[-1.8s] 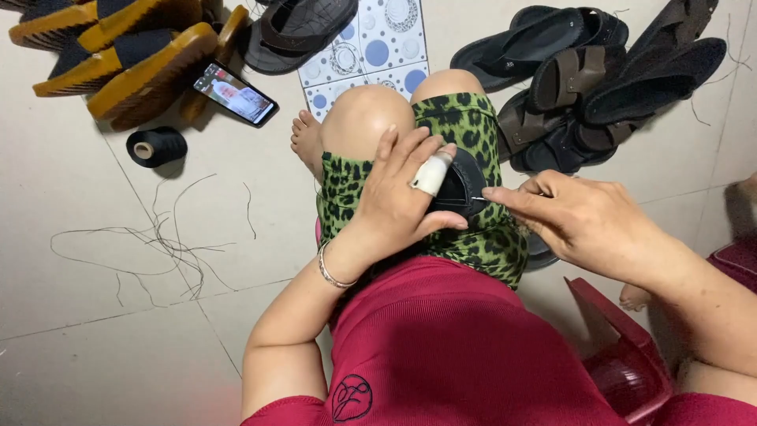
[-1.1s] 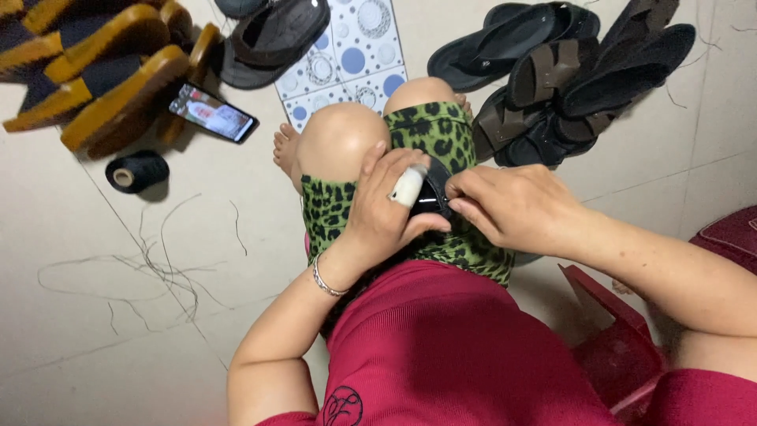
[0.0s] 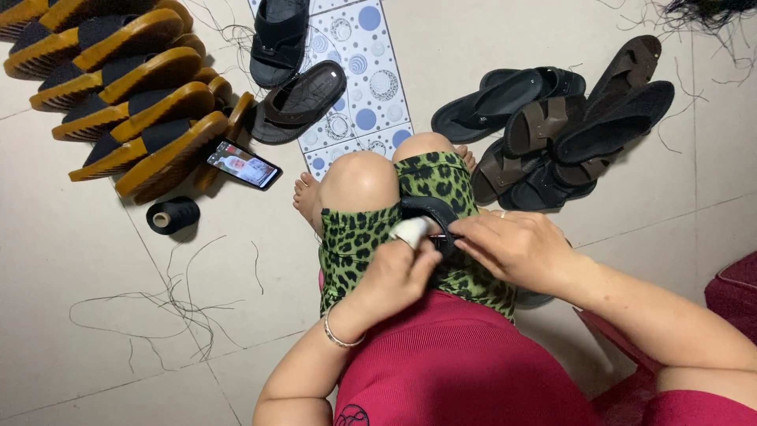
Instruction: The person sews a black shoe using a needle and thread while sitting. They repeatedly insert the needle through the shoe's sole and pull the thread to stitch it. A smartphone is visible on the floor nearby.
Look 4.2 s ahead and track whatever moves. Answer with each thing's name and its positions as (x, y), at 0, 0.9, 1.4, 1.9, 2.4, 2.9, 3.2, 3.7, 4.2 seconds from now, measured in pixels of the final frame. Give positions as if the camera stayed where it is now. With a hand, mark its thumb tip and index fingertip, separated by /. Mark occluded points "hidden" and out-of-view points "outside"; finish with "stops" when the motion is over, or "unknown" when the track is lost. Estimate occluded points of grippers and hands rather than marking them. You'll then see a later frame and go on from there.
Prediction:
black thong sandal: (428, 218) (416, 218) (416, 218) (416, 218) (416, 218) (416, 218) (408, 215) (425, 219) (428, 216)
stitching awl needle: (450, 237) (431, 246) (444, 251) (460, 256) (479, 263) (490, 239) (469, 240) (474, 243) (497, 235)
black stitching thread: hidden (421, 251) (367, 238) (311, 224) (443, 255) (425, 255) (426, 241) (426, 241) hidden
left hand: (440, 257)/(442, 241) (429, 256)/(429, 231) (396, 259)/(416, 244) (222, 192)/(246, 192) (453, 266)/(457, 257) (238, 233)/(239, 220) (444, 260)/(411, 203) (460, 263)/(435, 208) (463, 255)/(437, 208)
right hand: (461, 240)/(451, 230) (440, 264)/(429, 249) (531, 184)/(530, 161) (499, 264)/(480, 301) (439, 267)/(439, 265) (512, 247)/(481, 223) (506, 255)/(469, 234) (511, 257)/(473, 237) (521, 254)/(478, 236)

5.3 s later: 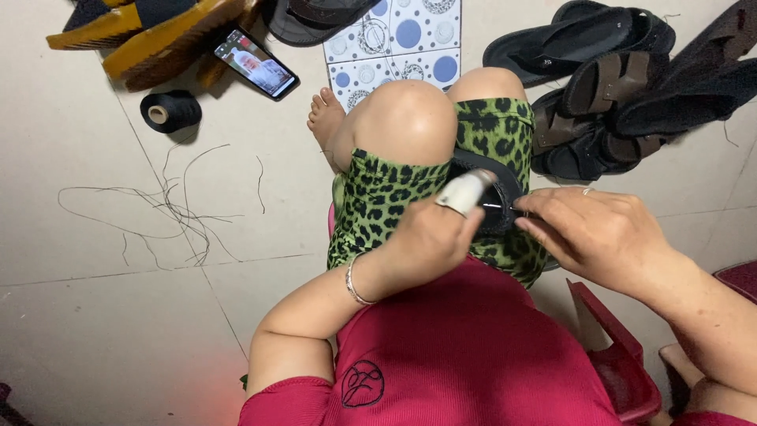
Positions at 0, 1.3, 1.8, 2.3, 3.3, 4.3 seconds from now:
stitching awl needle: (513, 208) hidden hidden (653, 172) (505, 207) (620, 219)
black stitching thread: hidden (482, 214) (468, 206) (384, 177) hidden (538, 215)
left hand: (482, 215)/(475, 196) (441, 248)/(416, 253) (301, 121)/(341, 140) (322, 156)/(356, 169) (504, 231)/(483, 161) (473, 200)/(474, 168)

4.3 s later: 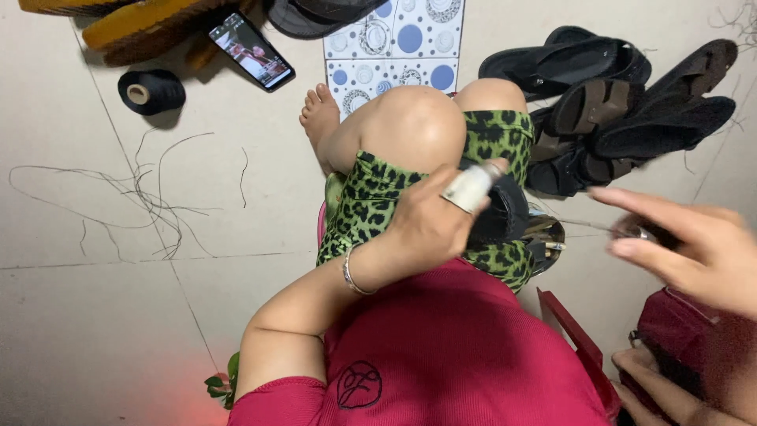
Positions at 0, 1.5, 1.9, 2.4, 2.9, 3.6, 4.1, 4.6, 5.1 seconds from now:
black thong sandal: (502, 207) (503, 200) (503, 200) (503, 200) (503, 200) (488, 192) (508, 90) (488, 135) (497, 125)
stitching awl needle: (622, 231) hidden hidden hidden hidden hidden hidden (557, 206) (550, 195)
black stitching thread: (556, 221) (492, 216) (499, 202) (481, 205) (441, 156) (378, 119) hidden hidden hidden
left hand: (487, 202)/(491, 171) (468, 205)/(490, 178) (496, 226)/(460, 226) (473, 223)/(440, 241) (382, 116)/(417, 89) (454, 177)/(460, 179) (311, 148)/(332, 169) (395, 167)/(372, 128) (516, 213)/(509, 138)
right hand: (618, 245)/(595, 204) (540, 193)/(542, 198) (521, 226)/(516, 213) outside (539, 237)/(526, 241) (519, 214)/(532, 169) (563, 165)/(583, 137) (568, 216)/(566, 177) (562, 224)/(531, 194)

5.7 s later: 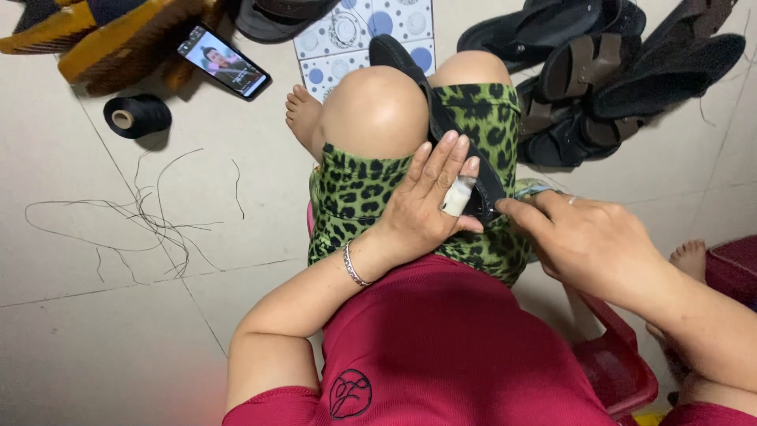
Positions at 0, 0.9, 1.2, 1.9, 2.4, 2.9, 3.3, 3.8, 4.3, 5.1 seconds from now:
black thong sandal: (442, 125) (449, 145) (450, 143) (453, 139) (459, 136) stops
stitching awl needle: (502, 207) (498, 203) (496, 203) (508, 203) (506, 200) (497, 208) (551, 224) hidden hidden hidden
black stitching thread: hidden hidden hidden hidden hidden (479, 213) (507, 216) (501, 231) hidden hidden
left hand: (490, 232)/(476, 161) (472, 238)/(438, 241) (471, 230)/(443, 236) (471, 232)/(456, 239) (458, 218)/(452, 240) (466, 213)/(475, 198) (473, 214)/(478, 182) (459, 190)/(466, 176) (439, 195)/(441, 171) (344, 150)/(331, 119)
right hand: (540, 234)/(507, 206) (507, 213)/(507, 198) (504, 211)/(506, 197) (514, 213)/(517, 194) (514, 211)/(517, 194) (504, 215)/(510, 203) (589, 242)/(546, 211) (530, 237)/(536, 268) (585, 154)/(582, 168) (643, 135)/(639, 112)

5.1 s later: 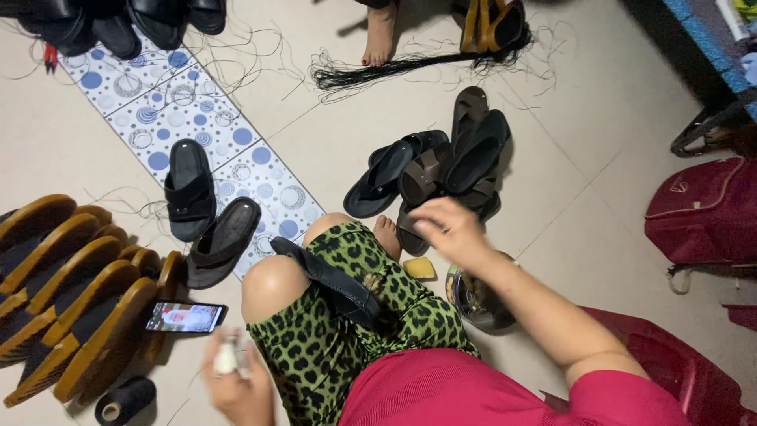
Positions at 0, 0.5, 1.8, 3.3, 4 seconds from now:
black thong sandal: (331, 284) (331, 280) (311, 267) (296, 286) (268, 293)
stitching awl needle: hidden hidden hidden (372, 319) (386, 308)
left hand: (254, 346)/(232, 332) (369, 353)/(354, 311) (223, 359)/(245, 368) (374, 340)/(318, 302) (352, 347)/(318, 301)
right hand: (419, 227)/(410, 217) (382, 320)/(375, 307) (328, 301)/(326, 280) (402, 319)/(367, 316) (404, 316)/(368, 318)

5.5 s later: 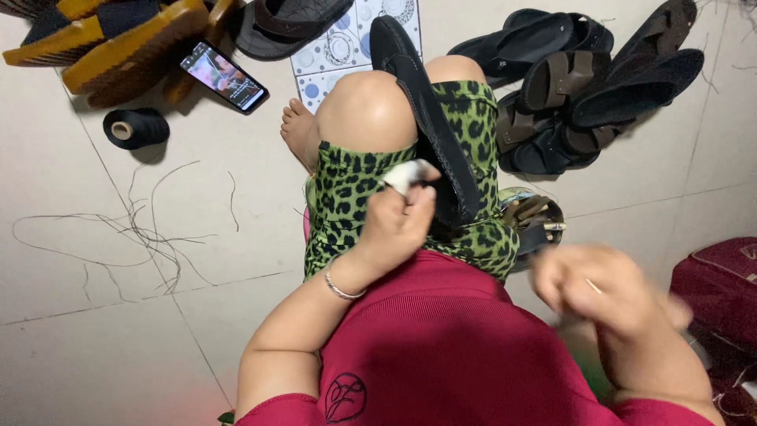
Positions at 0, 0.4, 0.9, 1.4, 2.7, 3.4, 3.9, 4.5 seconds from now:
stitching awl needle: hidden hidden (560, 211) (514, 179) hidden (546, 192) (479, 206) (473, 205)
black stitching thread: hidden (463, 199) (458, 202) (447, 190) hidden (276, 180) (450, 206) hidden
left hand: (431, 191)/(438, 178) (429, 189)/(431, 171) (414, 172)/(409, 167) (419, 189)/(419, 173) (266, 136)/(303, 128) (225, 168)/(228, 180) (466, 227)/(438, 159) (468, 223)/(446, 160)
right hand: (562, 272)/(561, 292) (518, 200)/(515, 220) (532, 211)/(522, 228) (492, 186)/(486, 203) (507, 243)/(492, 253) (535, 204)/(528, 160) (509, 223)/(477, 200) (499, 219)/(477, 196)

